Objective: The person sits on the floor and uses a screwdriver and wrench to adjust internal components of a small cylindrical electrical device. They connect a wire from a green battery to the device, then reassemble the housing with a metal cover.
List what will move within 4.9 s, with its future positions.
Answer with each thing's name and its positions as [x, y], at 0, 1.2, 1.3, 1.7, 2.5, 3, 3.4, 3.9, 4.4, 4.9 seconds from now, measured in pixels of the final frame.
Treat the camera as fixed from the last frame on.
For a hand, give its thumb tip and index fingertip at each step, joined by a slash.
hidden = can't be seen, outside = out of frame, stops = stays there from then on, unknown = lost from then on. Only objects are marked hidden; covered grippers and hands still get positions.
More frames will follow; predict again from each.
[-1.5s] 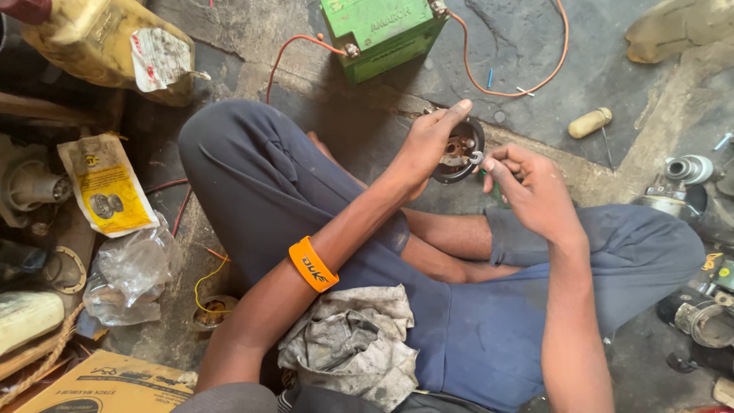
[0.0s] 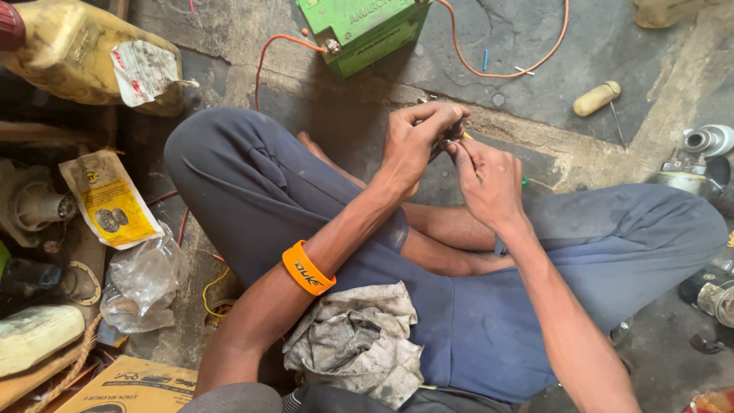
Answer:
small silver wrench: [459, 147] hidden hidden [476, 153] [486, 143] [490, 154] [484, 150] [479, 155] [467, 142] [458, 143]
left hand: [451, 113]/[466, 115] [466, 118]/[472, 115] [464, 118]/[471, 114] [459, 104]/[473, 113] [443, 101]/[472, 103] [454, 109]/[476, 121] [452, 104]/[479, 118] [462, 113]/[479, 125] [456, 113]/[479, 113] [449, 117]/[467, 113]
right hand: [454, 144]/[452, 148] [452, 141]/[449, 152] [453, 141]/[448, 151] [468, 155]/[472, 151] [485, 144]/[483, 144] [486, 151]/[487, 143] [480, 146]/[479, 145] [473, 151]/[483, 152] [468, 141]/[474, 154] [463, 140]/[459, 153]

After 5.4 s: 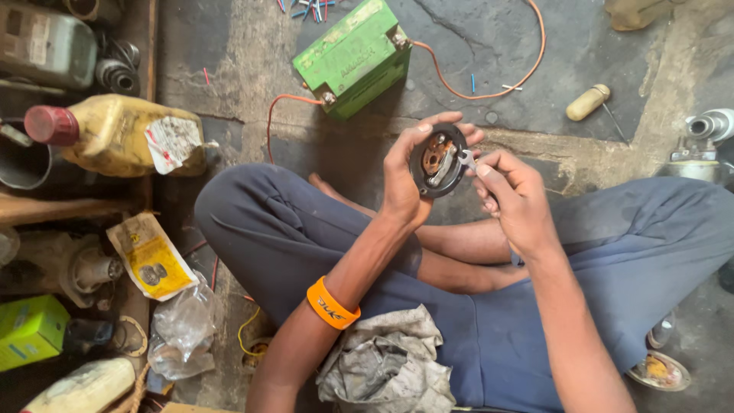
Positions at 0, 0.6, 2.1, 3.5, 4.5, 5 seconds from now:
round black horn housing: [439, 159] [451, 170] [446, 171] [445, 173] [453, 171] [446, 175]
small silver wrench: [477, 168] [479, 166] [468, 174] [454, 181] [467, 170] [463, 162]
left hand: [422, 127]/[459, 115] [436, 132]/[473, 132] [440, 138]/[462, 134] [444, 154]/[457, 138] [446, 143]/[471, 133] [443, 146]/[466, 141]
right hand: [482, 167]/[475, 177] [481, 167]/[475, 173] [460, 171]/[462, 157] [458, 190]/[450, 162] [470, 180]/[467, 153] [465, 169]/[459, 147]

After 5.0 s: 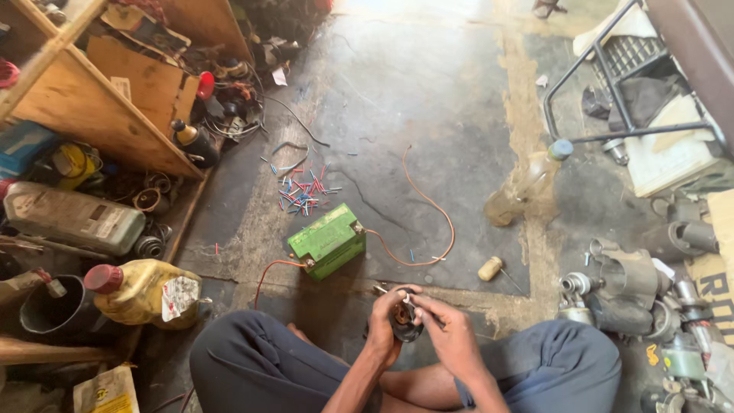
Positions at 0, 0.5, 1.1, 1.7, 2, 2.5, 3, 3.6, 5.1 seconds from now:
round black horn housing: [405, 317] [410, 308] [419, 298] [414, 306] [418, 304] [421, 303] [421, 301] [412, 294] [419, 283]
small silver wrench: [416, 307] [413, 298] [423, 300] [434, 303] [437, 298] [436, 296] [430, 300] [436, 305] hidden
left hand: [401, 294]/[416, 291] [404, 291]/[414, 287] [420, 297]/[426, 291] [400, 285]/[424, 282] [406, 281]/[429, 281] [412, 281]/[432, 279] [415, 278]/[423, 274] [419, 283]/[415, 275] [427, 276]/[425, 267]
right hand: [418, 312]/[413, 297] [419, 301]/[422, 300] [425, 307]/[428, 308] [431, 305]/[430, 299] [431, 300]/[434, 292] [431, 297]/[433, 289] [427, 297]/[423, 282] [431, 304]/[420, 299] [438, 312]/[425, 292]

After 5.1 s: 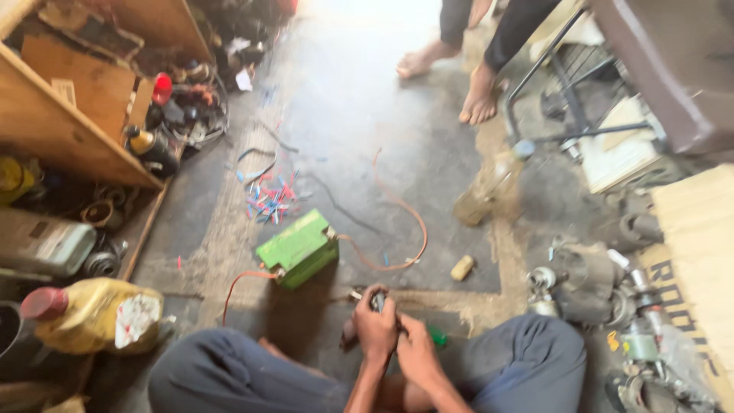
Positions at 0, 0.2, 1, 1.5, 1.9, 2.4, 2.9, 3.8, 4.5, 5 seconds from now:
round black horn housing: [380, 306] [382, 301] [384, 301] [381, 315] [386, 319] [388, 323] [389, 330] [383, 332] [375, 330] [377, 326]
small silver wrench: hidden hidden hidden [418, 325] [410, 319] [408, 318] [397, 322] [390, 327] [379, 324] [378, 322]
left hand: [388, 298]/[385, 289] [391, 294]/[387, 284] [394, 292]/[388, 288] [361, 293]/[385, 294] [366, 291]/[394, 299] [369, 291]/[397, 300] [384, 301]/[395, 308] [377, 309]/[384, 306] [365, 308]/[372, 302] [367, 298]/[376, 298]
right hand: [400, 334]/[386, 314] [399, 329]/[390, 312] [399, 322]/[390, 308] [417, 317]/[409, 308] [408, 320]/[404, 310] [405, 321]/[401, 310] [398, 326]/[396, 312] [392, 333]/[393, 328] [377, 350]/[387, 335] [377, 349]/[385, 334]

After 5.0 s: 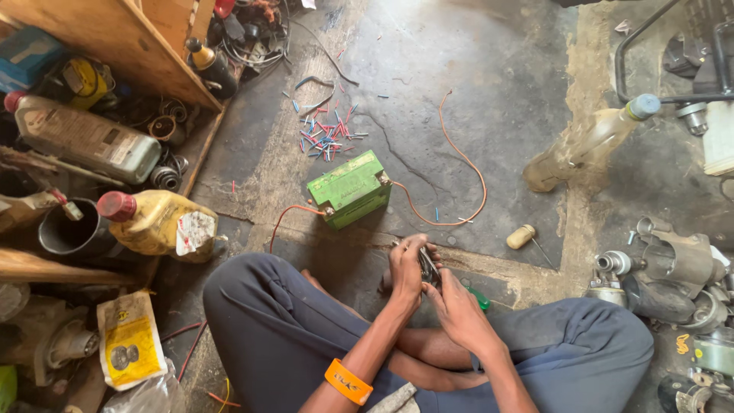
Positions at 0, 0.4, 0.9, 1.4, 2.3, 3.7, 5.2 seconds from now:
round black horn housing: [427, 266] [426, 265] [423, 266] [428, 264] [429, 259] [425, 244] [421, 230]
small silver wrench: [431, 263] [431, 260] [430, 262] [432, 258] [435, 265] [457, 252] [454, 256]
left hand: [421, 237]/[430, 238] [423, 229]/[435, 241] [422, 236]/[431, 248] [424, 236]/[434, 239] [435, 232]/[441, 234] [411, 218]/[434, 216] [424, 228]/[426, 221]
right hand: [427, 288]/[436, 275] [424, 286]/[440, 258] [421, 285]/[434, 285] [427, 281]/[439, 279] [434, 277]/[430, 279] [456, 262]/[450, 255] [479, 252]/[475, 249]

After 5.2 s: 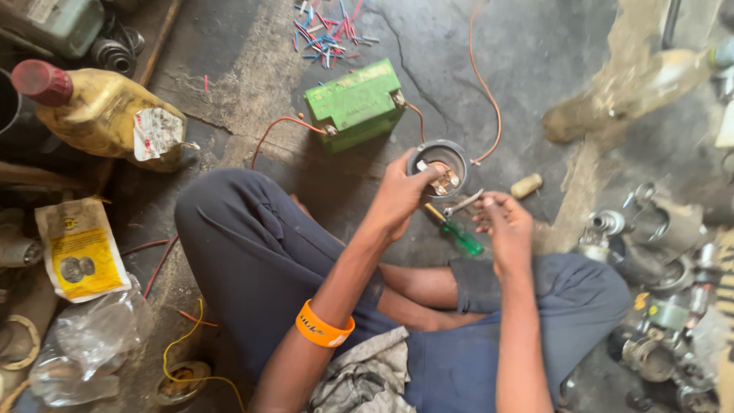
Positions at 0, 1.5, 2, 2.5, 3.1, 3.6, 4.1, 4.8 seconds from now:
round black horn housing: [438, 170] [308, 130] [309, 134] [308, 136] [307, 125] [308, 125] [316, 127] [315, 126]
long orange wire: [497, 140] [561, 143] [580, 175] [588, 202] [567, 217] [538, 245] [419, 115] [452, 179]
left hand: [443, 168]/[445, 159] [305, 137]/[297, 125] [322, 145]/[284, 120] [321, 145]/[285, 118] [316, 146]/[282, 90] [332, 151]/[286, 89] [337, 153]/[298, 88] [334, 155]/[299, 89]
right hand: [488, 201]/[483, 197] [540, 146]/[531, 145] [717, 196]/[688, 175] outside outside/[711, 268] [632, 191]/[619, 191] [415, 117]/[413, 114] [387, 126]/[385, 122]

